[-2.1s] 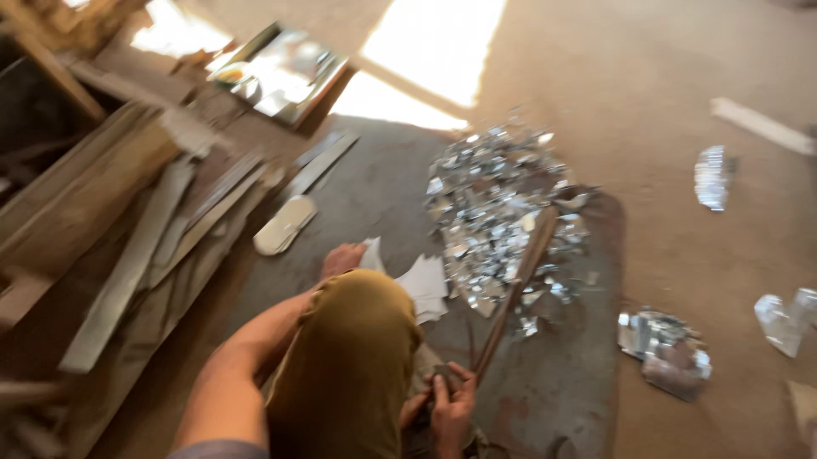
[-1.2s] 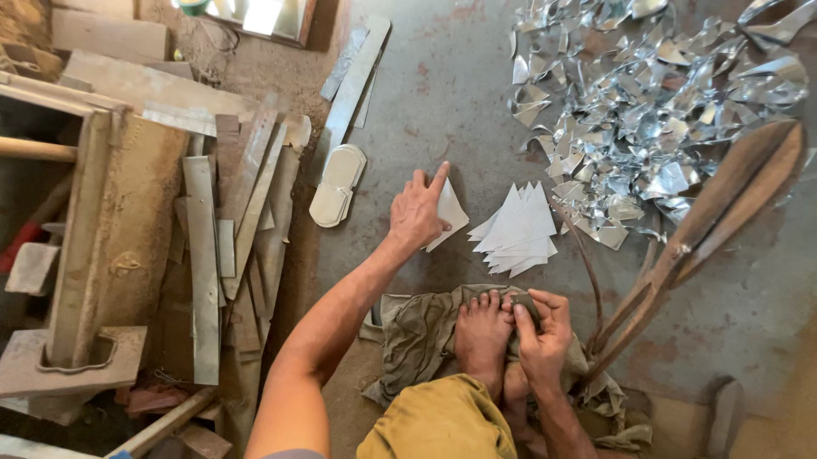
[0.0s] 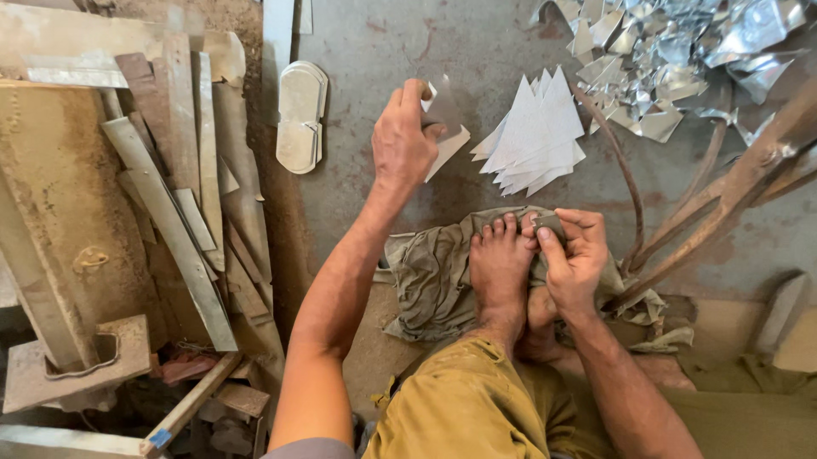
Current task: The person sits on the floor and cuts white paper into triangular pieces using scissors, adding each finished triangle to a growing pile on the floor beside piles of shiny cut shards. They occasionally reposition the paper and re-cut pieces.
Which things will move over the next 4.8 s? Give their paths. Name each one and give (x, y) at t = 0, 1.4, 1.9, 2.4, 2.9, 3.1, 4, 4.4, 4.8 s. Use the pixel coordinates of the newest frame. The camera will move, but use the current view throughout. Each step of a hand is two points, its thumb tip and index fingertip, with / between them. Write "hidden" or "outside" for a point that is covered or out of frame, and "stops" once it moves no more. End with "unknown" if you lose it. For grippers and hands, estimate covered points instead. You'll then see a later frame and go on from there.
small grey abrasive piece: (550, 227) (548, 208) (544, 208) (542, 216) (541, 214) (533, 206) (515, 201) (529, 217) (550, 218)
white triangular sheet: hidden hidden hidden hidden hidden hidden (491, 171) (509, 179) (531, 182)
left hand: (440, 129)/(423, 98) (443, 140)/(421, 101) (449, 138)/(422, 96) (446, 138)/(451, 90) (436, 121)/(446, 80) (458, 135)/(462, 131) (454, 132)/(504, 125) (458, 143)/(510, 123) (466, 149)/(486, 100)
right hand: (543, 230)/(560, 214) (540, 211)/(558, 193) (536, 212)/(553, 193) (534, 221)/(550, 203) (535, 218)/(550, 197) (523, 212)/(534, 190) (512, 208)/(521, 187) (529, 216)/(544, 201) (537, 221)/(548, 208)

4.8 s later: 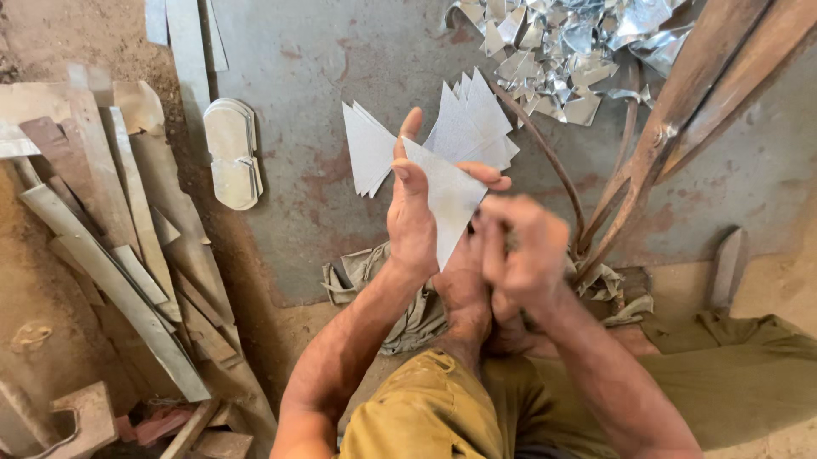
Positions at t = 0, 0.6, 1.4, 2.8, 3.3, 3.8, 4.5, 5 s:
small grey abrasive piece: (492, 217) (503, 189) (545, 267) (517, 296) (519, 283) (505, 220) (485, 198) (490, 187)
white triangular sheet: (449, 194) (444, 203) (431, 284) (455, 251) (477, 148) stops
white triangular sheet: (370, 148) (370, 148) (370, 148) (370, 148) (366, 142) (447, 218) (447, 196) (452, 201)
left hand: (394, 165)/(414, 110) (393, 153)/(394, 109) (461, 262)/(459, 225) (448, 197)/(459, 180) (380, 151)/(330, 104) (424, 177)/(451, 133) (390, 150)/(406, 106) (386, 154)/(400, 114)
right hand: (482, 220)/(487, 207) (478, 206)/(476, 194) (532, 268)/(547, 251) (507, 296)/(509, 289) (514, 287)/(524, 272) (498, 228)/(512, 215) (478, 225)/(476, 221) (480, 208)/(473, 201)

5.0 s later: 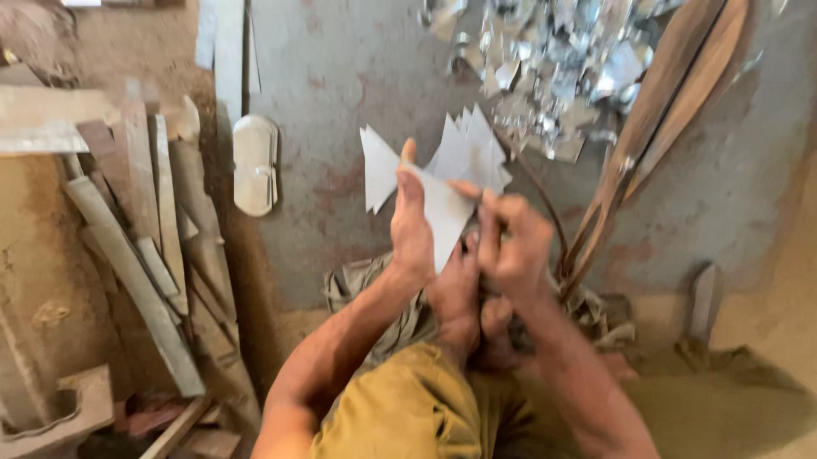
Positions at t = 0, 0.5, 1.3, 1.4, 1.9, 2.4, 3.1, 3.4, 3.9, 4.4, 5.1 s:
small grey abrasive piece: (483, 208) (515, 299) (516, 293) (516, 293) (517, 290) (506, 268) hidden hidden hidden (449, 254) (480, 285)
white triangular sheet: (446, 213) (433, 289) (439, 320) (440, 327) (477, 166) stops
white triangular sheet: (379, 167) (379, 167) (379, 167) (379, 167) (387, 158) (400, 201) (442, 211) (442, 209) (440, 214) (436, 211) (454, 238)
left hand: (391, 172)/(407, 140) (455, 272)/(461, 234) (443, 289)/(459, 270) (440, 291)/(455, 273) (414, 166)/(377, 128) (395, 177)/(392, 152) (399, 177)/(404, 136) (399, 178)/(403, 139) (398, 175)/(408, 139) (390, 176)/(404, 142) (452, 203)/(460, 177)
right hand: (472, 226)/(467, 219) (502, 297)/(512, 285) (468, 324)/(457, 318) (466, 313)/(457, 305) (511, 292)/(518, 279) (497, 271)/(508, 254) (470, 238)/(475, 235) (466, 247)/(469, 237) (469, 235)/(472, 225) (457, 259)/(458, 249) (476, 288)/(489, 272)

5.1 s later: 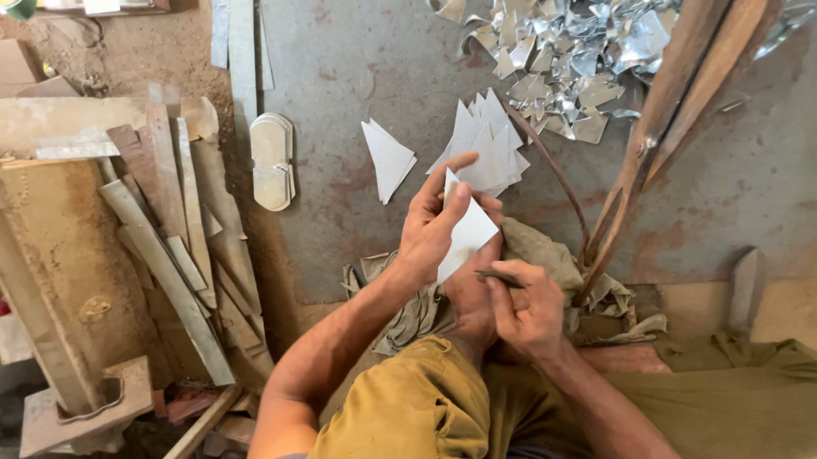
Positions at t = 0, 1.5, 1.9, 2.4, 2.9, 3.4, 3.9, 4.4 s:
small grey abrasive piece: (498, 275) (476, 247) (492, 253) (486, 280) hidden hidden hidden (542, 287)
white triangular sheet: (467, 228) (456, 192) (450, 187) (449, 311) (444, 306) (444, 304) (442, 290) (480, 149)
left hand: (467, 193)/(475, 166) (434, 148)/(425, 101) (434, 147)/(431, 104) (464, 277)/(477, 247) (450, 269)/(470, 249) (451, 267)/(471, 250) (456, 240)/(471, 221) (409, 162)/(350, 119)
right hand: (495, 278)/(507, 262) (479, 250)/(485, 241) (498, 251)/(504, 247) (490, 284)/(495, 275) (472, 308)/(461, 299) (477, 327)/(458, 313) (479, 344)/(466, 332) (532, 289)/(541, 275)

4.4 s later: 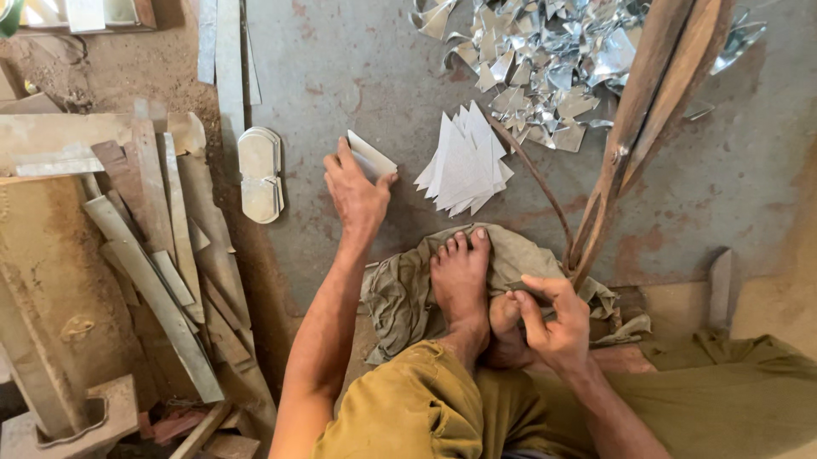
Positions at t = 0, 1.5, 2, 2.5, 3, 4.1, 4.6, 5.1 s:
small grey abrasive piece: (530, 292) hidden (451, 245) (480, 272) (506, 295) hidden hidden (520, 273)
white triangular sheet: (371, 159) (450, 208) (442, 201) (437, 200) (443, 294) (444, 313) (434, 257) (454, 180)
left hand: (396, 172)/(337, 132) (400, 169)/(424, 133) (393, 172)/(420, 137) (390, 167)/(425, 137) (456, 278)/(459, 248) (444, 286)/(460, 264) (434, 227)/(451, 203) (443, 150)/(442, 124)
right hand: (520, 295)/(528, 280) (484, 230)/(483, 226) (477, 224)/(484, 205) (457, 266)/(455, 254) (501, 292)/(509, 280) (474, 309)/(464, 302) (476, 279)/(467, 274) (512, 280)/(508, 268)

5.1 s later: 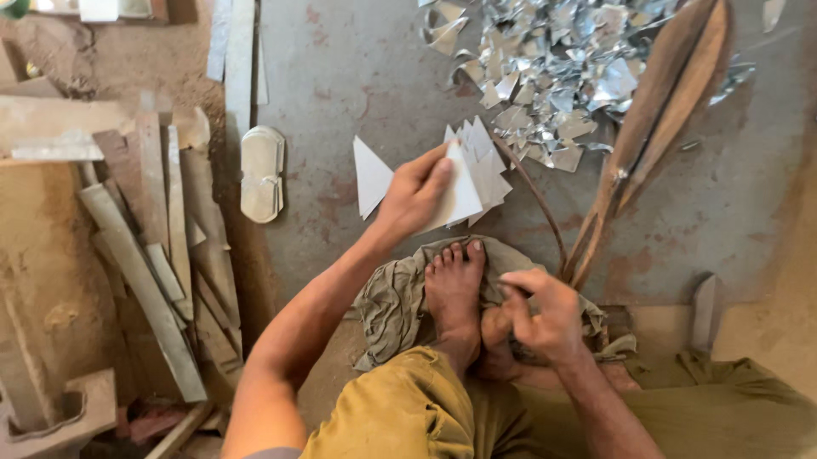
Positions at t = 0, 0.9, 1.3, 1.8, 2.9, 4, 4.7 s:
small grey abrasive piece: (513, 287) (492, 261) (458, 261) hidden (455, 285) hidden hidden
white triangular sheet: (456, 191) (473, 175) stops
white triangular sheet: (371, 176) (409, 214) (447, 232) (441, 227) (439, 231) (438, 324) (437, 322)
left hand: (444, 161)/(444, 137) (404, 199)/(409, 163) (420, 192)/(439, 161) (398, 185)/(413, 154) (417, 188)/(424, 171) (438, 303)/(454, 283) (437, 300)/(453, 280)
right hand: (505, 294)/(502, 281) (487, 269)/(500, 248) (476, 256)/(480, 246) (472, 248)/(472, 242) (450, 307)/(462, 279) (467, 320)/(459, 313) (468, 328)/(454, 318)

